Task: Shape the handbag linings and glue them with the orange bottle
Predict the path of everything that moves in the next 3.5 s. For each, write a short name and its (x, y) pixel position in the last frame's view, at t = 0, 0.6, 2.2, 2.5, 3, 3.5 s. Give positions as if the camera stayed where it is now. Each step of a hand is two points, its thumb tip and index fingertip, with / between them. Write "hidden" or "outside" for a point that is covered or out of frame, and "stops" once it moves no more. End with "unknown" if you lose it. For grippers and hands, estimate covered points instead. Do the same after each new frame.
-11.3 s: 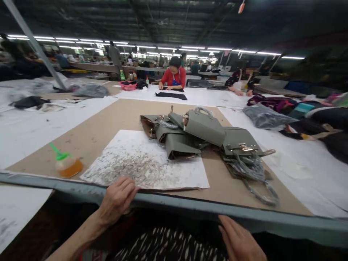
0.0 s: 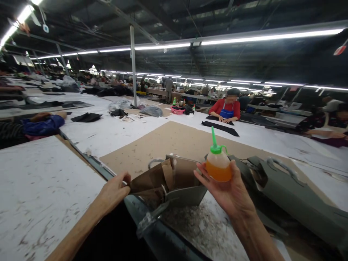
orange glue bottle with green nozzle: (219, 166) (214, 164) (248, 197) (263, 212) (269, 218) (263, 212)
grey-green handbag with brown lining: (170, 186) (177, 190) (181, 180) (177, 184) (183, 190) (181, 192)
left hand: (127, 187)/(131, 182) (183, 183)/(191, 185) (180, 152)/(180, 154) (182, 154)/(182, 156) (192, 157)/(192, 159) (194, 163)/(192, 165)
right hand: (234, 162)/(215, 158) (226, 159)/(212, 157) (273, 192)/(240, 185) (284, 202)/(251, 200) (283, 233)/(265, 210) (276, 218)/(263, 202)

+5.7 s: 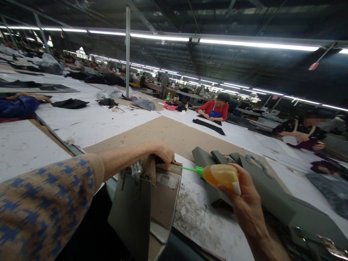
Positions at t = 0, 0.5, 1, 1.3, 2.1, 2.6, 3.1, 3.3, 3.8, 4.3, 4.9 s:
orange glue bottle with green nozzle: (220, 175) (218, 177) (222, 172) (214, 168) (210, 170) (204, 182) (197, 194) (194, 197) (197, 195) (192, 190) (188, 188)
grey-green handbag with brown lining: hidden hidden (153, 176) (154, 170) (154, 172) (154, 174) (155, 172) (155, 173) (152, 171) (141, 190) (138, 195)
right hand: (221, 182)/(229, 166) (217, 184)/(227, 167) (222, 175)/(231, 163) (215, 171)/(223, 160) (210, 175)/(219, 162) (204, 187)/(213, 173) (196, 200)/(204, 184) (193, 203)/(201, 187) (199, 198)/(203, 186) (192, 193)/(199, 183) (188, 190)/(195, 181)

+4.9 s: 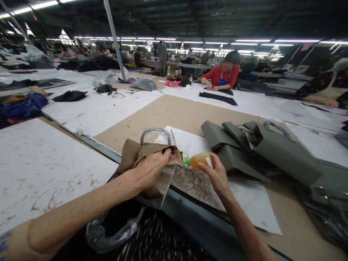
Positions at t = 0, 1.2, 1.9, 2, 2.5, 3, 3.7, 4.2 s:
orange glue bottle with green nozzle: (200, 161) (201, 171) (199, 179) (198, 182) (197, 190) (197, 191) (200, 196) (200, 203)
grey-green handbag with brown lining: (150, 173) (146, 181) stops
left hand: (157, 162)/(167, 156) (151, 175)/(162, 165) (153, 170)/(161, 164) (153, 169)/(161, 163) (155, 171)/(162, 164) stops
right hand: (200, 163)/(206, 154) (203, 170)/(203, 164) (201, 180)/(200, 171) (200, 182)/(199, 172) (200, 192)/(199, 180) (199, 194)/(199, 180) (203, 197)/(200, 188) (203, 203)/(201, 192)

